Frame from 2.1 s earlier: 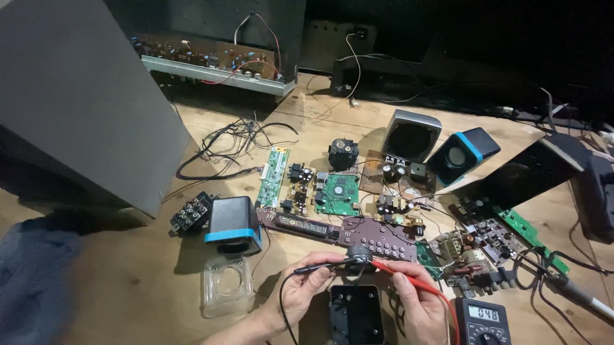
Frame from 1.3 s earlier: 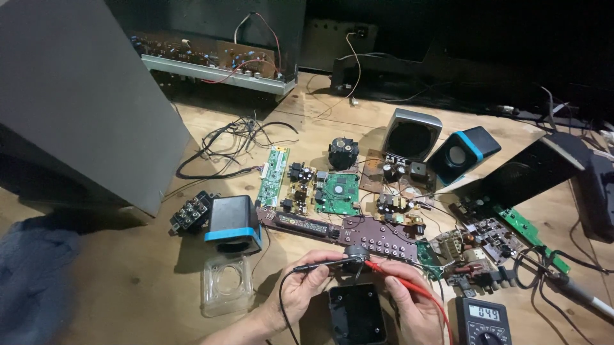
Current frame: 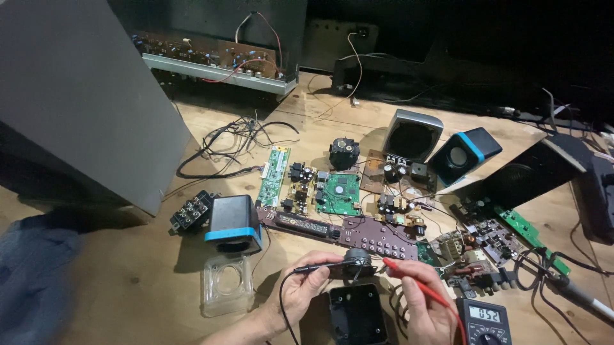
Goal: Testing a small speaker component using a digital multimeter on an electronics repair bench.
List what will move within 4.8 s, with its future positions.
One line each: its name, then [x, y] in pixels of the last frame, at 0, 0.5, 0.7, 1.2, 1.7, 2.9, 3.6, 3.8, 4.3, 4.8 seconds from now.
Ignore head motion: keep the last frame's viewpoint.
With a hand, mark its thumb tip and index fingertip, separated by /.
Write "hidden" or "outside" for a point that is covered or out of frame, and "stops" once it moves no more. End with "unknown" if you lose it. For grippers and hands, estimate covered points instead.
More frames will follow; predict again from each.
black multimeter probe: [318, 267] [316, 263] [312, 260] [306, 256] [309, 258] [314, 261] [312, 283] [310, 281] [307, 261] [319, 263]
red multimeter probe: [413, 279] [408, 273] [408, 273] [407, 273] [405, 278] [400, 287] [384, 283] [381, 284] [413, 285] [403, 286]
left hand: [326, 267]/[341, 259] [323, 264]/[338, 257] [318, 259]/[333, 254] [306, 249]/[327, 253] [315, 257]/[328, 254] [320, 263]/[333, 255] [325, 283]/[331, 274] [328, 281]/[335, 270] [322, 264]/[331, 254] [336, 267]/[345, 256]
right hand: [407, 279]/[396, 269] [403, 272]/[387, 259] [402, 272]/[387, 259] [399, 273]/[386, 259] [392, 275]/[385, 260] [388, 285]/[380, 268] [387, 281]/[378, 261] [385, 283]/[377, 265] [399, 280]/[391, 268] [388, 283]/[379, 270]

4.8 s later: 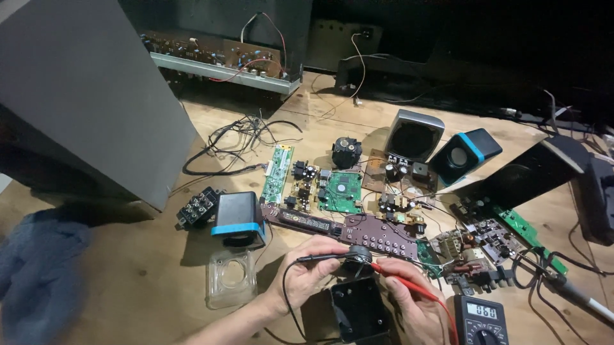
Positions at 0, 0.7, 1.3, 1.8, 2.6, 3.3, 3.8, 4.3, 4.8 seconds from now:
red multimeter probe: [403, 281] [402, 281] [398, 282] [399, 283] [418, 278] [407, 280] stops
right hand: [389, 278]/[380, 265] [388, 277]/[378, 267] [384, 280]/[373, 270] [383, 280]/[373, 271] [408, 274]/[394, 266] [393, 275]/[384, 264] stops

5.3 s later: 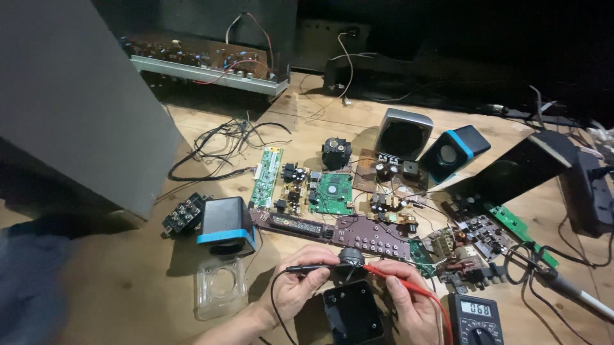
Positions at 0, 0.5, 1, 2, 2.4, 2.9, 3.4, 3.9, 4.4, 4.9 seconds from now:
right hand: [391, 276]/[379, 270] [389, 275]/[378, 268] [390, 274]/[378, 268] [388, 276]/[379, 270] [386, 280]/[379, 272] [389, 276]/[384, 269] [381, 277]/[375, 268] [379, 279]/[374, 268] [381, 278]/[375, 268] [383, 276]/[375, 269]

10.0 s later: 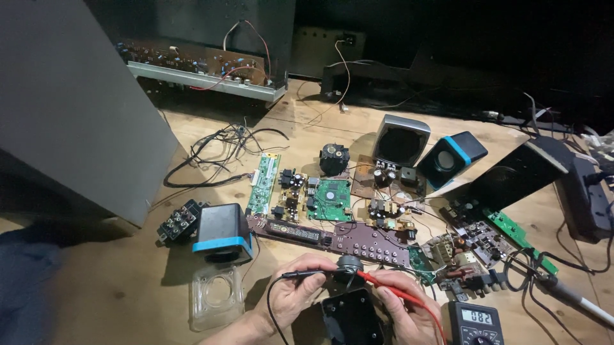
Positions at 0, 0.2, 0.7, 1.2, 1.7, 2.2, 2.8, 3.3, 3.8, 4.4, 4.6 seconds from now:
red multimeter probe: [390, 288] [391, 290] [382, 276] [391, 284] [392, 286] [393, 285] [393, 286] [397, 286] stops
right hand: [381, 289]/[374, 276] [382, 289]/[375, 279] [378, 281]/[376, 267] [383, 282]/[378, 274] [384, 285]/[377, 276] [383, 283]/[377, 275] [383, 282]/[377, 276] [389, 280]/[384, 274] [387, 281]/[380, 275] [392, 281]/[386, 274] [392, 281]/[386, 274]

